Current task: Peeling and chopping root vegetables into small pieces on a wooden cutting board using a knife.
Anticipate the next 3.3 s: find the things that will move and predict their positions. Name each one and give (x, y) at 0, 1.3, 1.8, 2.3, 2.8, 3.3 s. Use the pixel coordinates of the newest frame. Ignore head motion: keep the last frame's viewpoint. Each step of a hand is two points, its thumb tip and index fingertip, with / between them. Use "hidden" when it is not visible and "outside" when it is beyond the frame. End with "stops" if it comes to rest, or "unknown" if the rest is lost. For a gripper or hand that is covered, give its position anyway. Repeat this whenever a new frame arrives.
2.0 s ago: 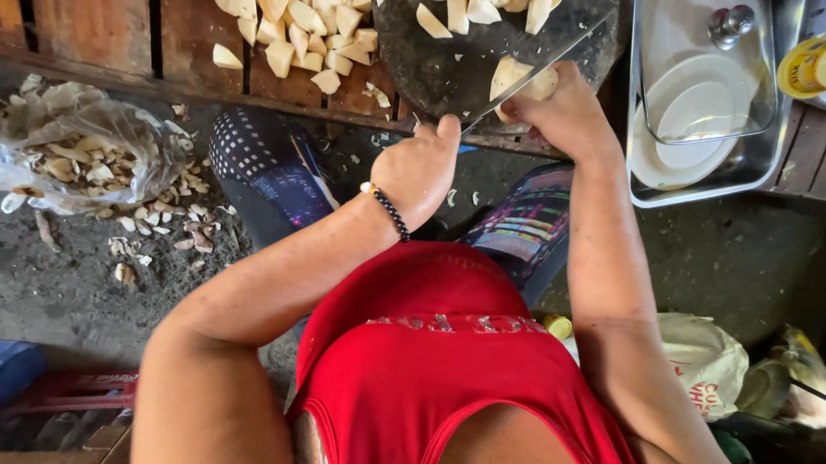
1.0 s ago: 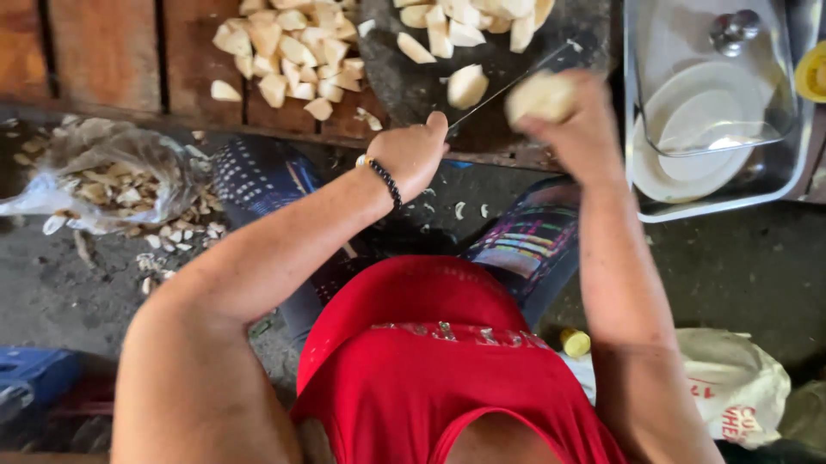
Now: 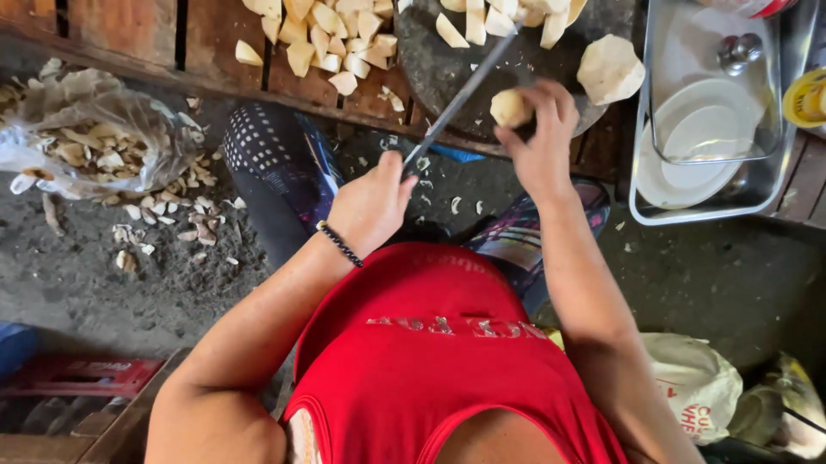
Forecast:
large kitchen knife: (454, 103) (517, 84) (516, 98) (518, 97) (350, 79) (241, 85)
small peeled root chunk: (511, 108) (483, 103) (486, 114) (486, 111) (488, 92) (358, 42)
left hand: (414, 180)/(396, 175) (463, 145)/(447, 138) (463, 161)/(448, 152) (461, 154)/(458, 139) (338, 165)/(318, 164) (272, 161)/(259, 156)
right hand: (495, 127)/(520, 92) (493, 124)/(511, 102) (491, 128)/(509, 120) (494, 131)/(512, 123) (481, 110)/(477, 88) (345, 42)/(338, 27)

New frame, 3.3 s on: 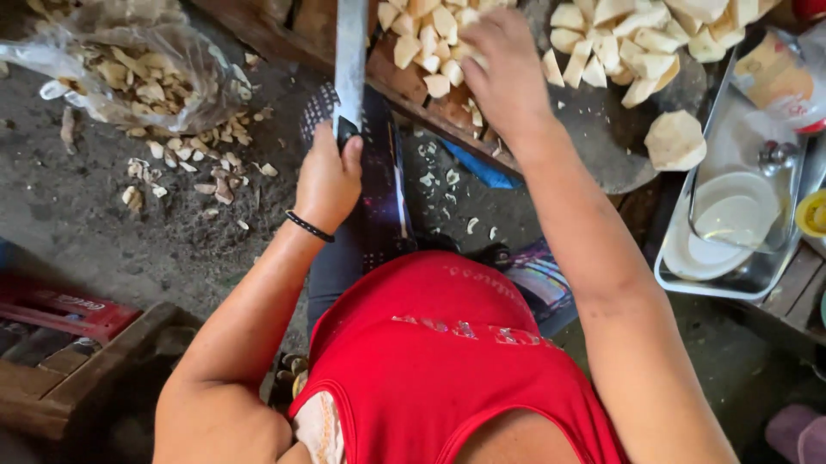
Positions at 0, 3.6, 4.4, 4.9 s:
large kitchen knife: (350, 62) (370, 23) (367, 38) (367, 44)
large peeled root chunk: (675, 140) (650, 128) (607, 140) (606, 139)
left hand: (355, 141)/(340, 133) (368, 145)/(357, 138) (368, 147)/(350, 133) (367, 146)/(349, 133)
right hand: (467, 52)/(464, 36) (612, 96)/(639, 72) (590, 145)/(621, 118) (588, 134)/(620, 112)

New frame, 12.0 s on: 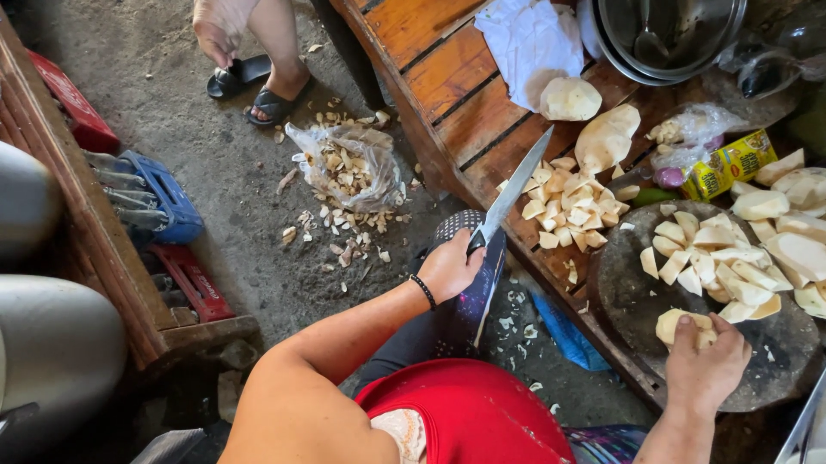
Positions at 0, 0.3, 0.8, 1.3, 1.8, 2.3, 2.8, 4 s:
large kitchen knife: (512, 188) (513, 188) (513, 188) (512, 189) (512, 188) (512, 189) (512, 189) (606, 248)
left hand: (483, 251)/(469, 251) (483, 251)/(470, 250) (482, 251)/(470, 247) (482, 251)/(469, 246) (482, 251)/(468, 252) (483, 251)/(469, 252) (483, 252)/(468, 253) (540, 308)/(537, 289)
right hand: (688, 320)/(712, 319) (687, 320)/(713, 319) (687, 320)/(712, 320) (687, 321)/(713, 320) (687, 321)/(714, 320) (687, 320)/(714, 319) (687, 321)/(713, 320) (677, 343)/(729, 335)

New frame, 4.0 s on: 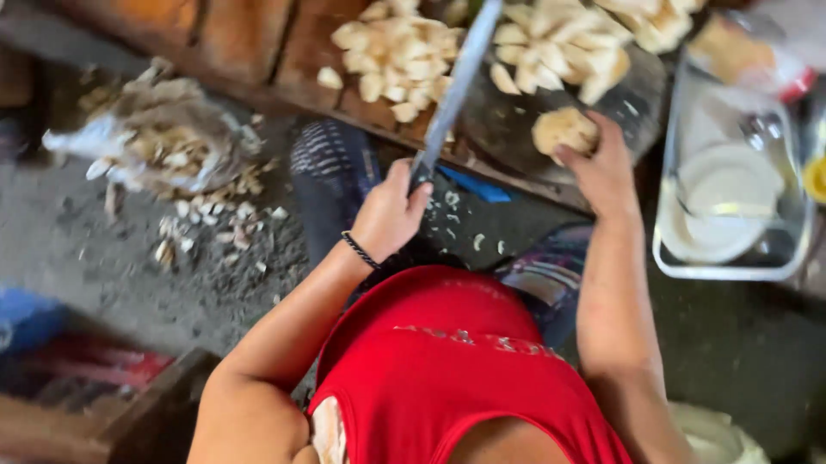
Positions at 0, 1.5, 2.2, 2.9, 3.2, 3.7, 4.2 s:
large kitchen knife: (454, 93) (546, 150) (543, 153) (549, 136) (557, 148) stops
large peeled root chunk: (565, 133) (548, 155) (539, 176) (543, 162) (543, 157) (549, 152) (547, 149)
left hand: (426, 190)/(416, 173) (499, 179)/(486, 167) (487, 175)/(474, 163) (484, 189)/(467, 180) (494, 191)/(480, 180) (506, 184)/(486, 178) (493, 176)/(498, 166)
right hand: (556, 149)/(593, 114) (549, 198)/(561, 92) (528, 200)/(543, 150) (544, 170)/(568, 157) (551, 170)/(612, 139) (544, 186)/(579, 95) (544, 184)/(576, 98)

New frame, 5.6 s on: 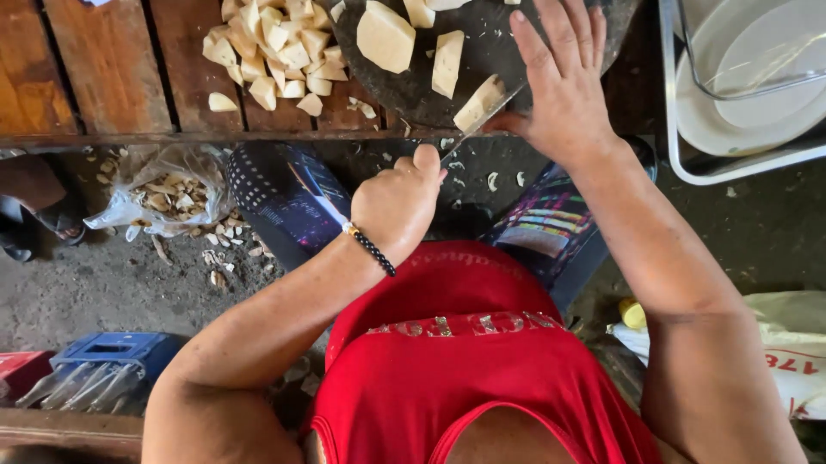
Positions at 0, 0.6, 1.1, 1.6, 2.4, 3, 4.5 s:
large kitchen knife: (493, 111) (493, 90) (493, 72) (481, 66) (532, 73) (345, 87) (276, 118)
large peeled root chunk: (481, 104) (480, 106) (481, 101) (488, 106) (484, 92) (512, 96) hidden
left hand: (446, 174)/(419, 163) (450, 161)/(433, 149) (442, 148)/(424, 147) (445, 149)/(423, 151) (450, 149)/(443, 135) (344, 198)/(328, 197) (305, 215)/(295, 208)
right hand: (464, 129)/(516, 23) (477, 131)/(516, 19) (473, 123)/(496, 82) (482, 126)/(500, 80) (485, 122)/(513, 112) (511, 99)/(515, 90) (400, 87)/(339, 9)

